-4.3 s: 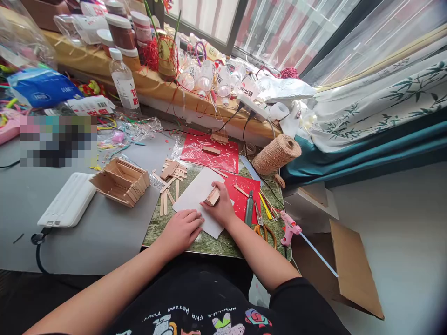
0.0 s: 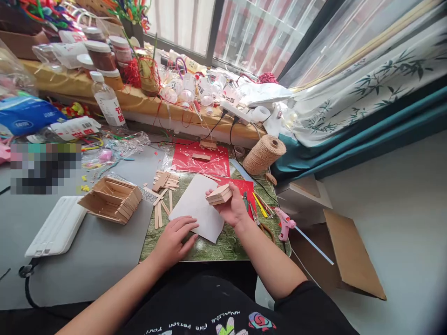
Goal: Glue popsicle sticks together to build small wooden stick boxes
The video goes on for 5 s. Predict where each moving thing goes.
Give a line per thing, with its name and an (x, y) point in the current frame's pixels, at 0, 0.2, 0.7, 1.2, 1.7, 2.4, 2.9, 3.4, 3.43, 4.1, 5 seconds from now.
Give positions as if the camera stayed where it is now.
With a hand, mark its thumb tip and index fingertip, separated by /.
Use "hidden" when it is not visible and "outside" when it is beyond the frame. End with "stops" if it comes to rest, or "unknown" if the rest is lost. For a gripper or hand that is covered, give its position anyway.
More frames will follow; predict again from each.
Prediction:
small popsicle stick box: (219, 195) (215, 204) (205, 196) (195, 193) (200, 193) (213, 207) (231, 213) (228, 211) (230, 211) (247, 213) (222, 216)
large popsicle stick box with divider: (111, 200) (111, 200) (111, 200) (111, 200) (111, 200) (111, 200) (115, 201) (110, 199) (110, 199) (225, 216) (225, 217)
left hand: (195, 234)/(200, 225) (206, 225)/(204, 208) (202, 203)/(197, 196) (195, 202)/(182, 190) (199, 200)/(187, 190) (205, 205)/(212, 207) (145, 217)/(95, 207) unknown
right hand: (228, 182)/(221, 187) (225, 189)/(217, 194) (225, 205)/(223, 200) (214, 231)/(216, 220) (209, 233)/(209, 227) (215, 233)/(236, 198) (228, 223)/(240, 202) (229, 222)/(239, 202) (230, 222)/(240, 201) (256, 233)/(261, 188) (228, 233)/(222, 203)

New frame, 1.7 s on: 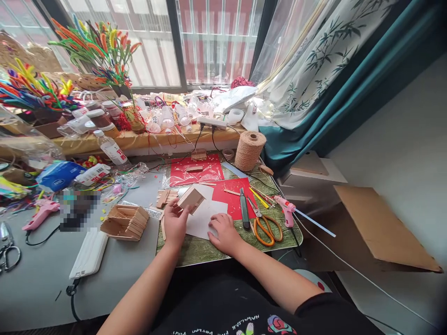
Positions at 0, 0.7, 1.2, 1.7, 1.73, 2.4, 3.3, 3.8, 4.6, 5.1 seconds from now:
small popsicle stick box: (191, 199) (199, 207) (220, 209) (217, 208) (219, 208) (222, 203) (211, 214) (209, 212) stops
large popsicle stick box with divider: (126, 222) (126, 222) (126, 223) (124, 223) (124, 223) (224, 215) stops
left hand: (189, 205)/(180, 199) (193, 208)/(203, 208) (146, 228)/(104, 227) unknown
right hand: (209, 233)/(208, 227) (202, 228)/(214, 194) (218, 218)/(228, 197) (219, 218)/(226, 198) (219, 217)/(227, 197) (231, 218)/(231, 179) (218, 227)/(207, 202) (214, 228)/(205, 202) stops

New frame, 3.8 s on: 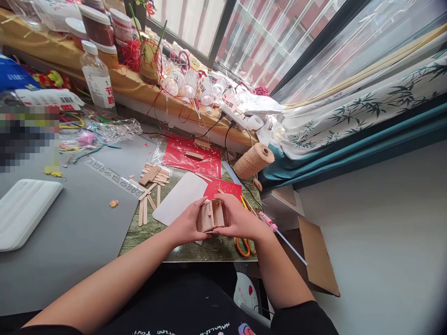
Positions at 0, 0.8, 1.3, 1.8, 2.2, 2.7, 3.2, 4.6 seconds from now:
right hand: (215, 233)/(212, 201) (220, 230)/(214, 199) (219, 231)/(214, 202) (218, 230)/(214, 202) (218, 231)/(213, 205) (215, 232)/(209, 207) (217, 231)/(209, 207) (213, 233)/(210, 211)

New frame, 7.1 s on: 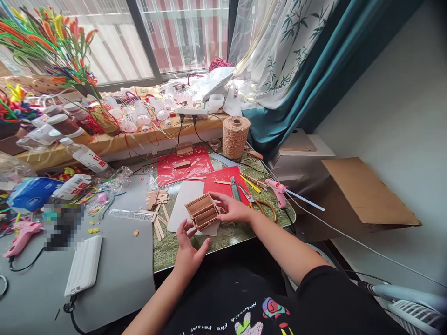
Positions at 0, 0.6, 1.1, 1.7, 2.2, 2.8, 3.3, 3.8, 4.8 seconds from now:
left hand: (206, 239)/(187, 220) (201, 230)/(179, 205) (203, 232)/(183, 210) (203, 231)/(183, 208) stops
right hand: (217, 220)/(208, 194) (213, 224)/(215, 229) (208, 222)/(211, 226) (208, 219)/(211, 222) (206, 216)/(209, 220) (206, 216)/(211, 219) (208, 216)/(212, 219) (209, 216)/(214, 219) (210, 210)/(209, 211)

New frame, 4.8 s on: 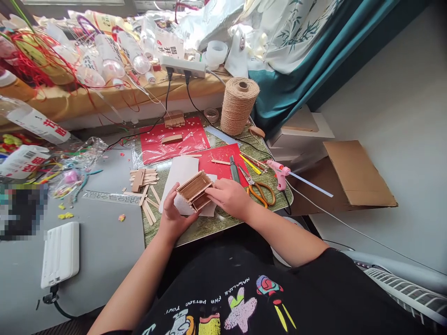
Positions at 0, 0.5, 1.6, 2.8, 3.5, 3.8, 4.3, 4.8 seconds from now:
small popsicle stick box: (200, 199) (196, 199) (193, 199) (196, 198) (189, 202) (188, 202) (190, 203) (192, 203)
right hand: (210, 195)/(208, 195) (201, 192)/(202, 195) (199, 189)/(198, 193) (200, 189)/(200, 193) (198, 208)/(181, 203) (196, 206)/(179, 205) (199, 209)/(180, 204) (200, 209)/(181, 204)

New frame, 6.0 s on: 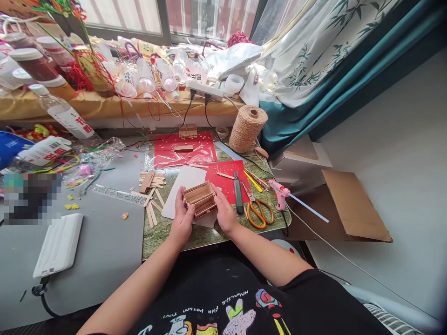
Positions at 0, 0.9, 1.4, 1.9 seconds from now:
small popsicle stick box: (203, 206) (202, 206) (209, 201) (212, 198)
large popsicle stick box with divider: (200, 199) (200, 200) (207, 196) (211, 194)
left hand: (193, 205)/(182, 188) (195, 210)/(181, 191) (214, 208)/(210, 196) (217, 206)/(213, 197)
right hand: (217, 196)/(212, 184) (218, 196)/(212, 185) (223, 190)/(211, 178) (224, 188)/(212, 178)

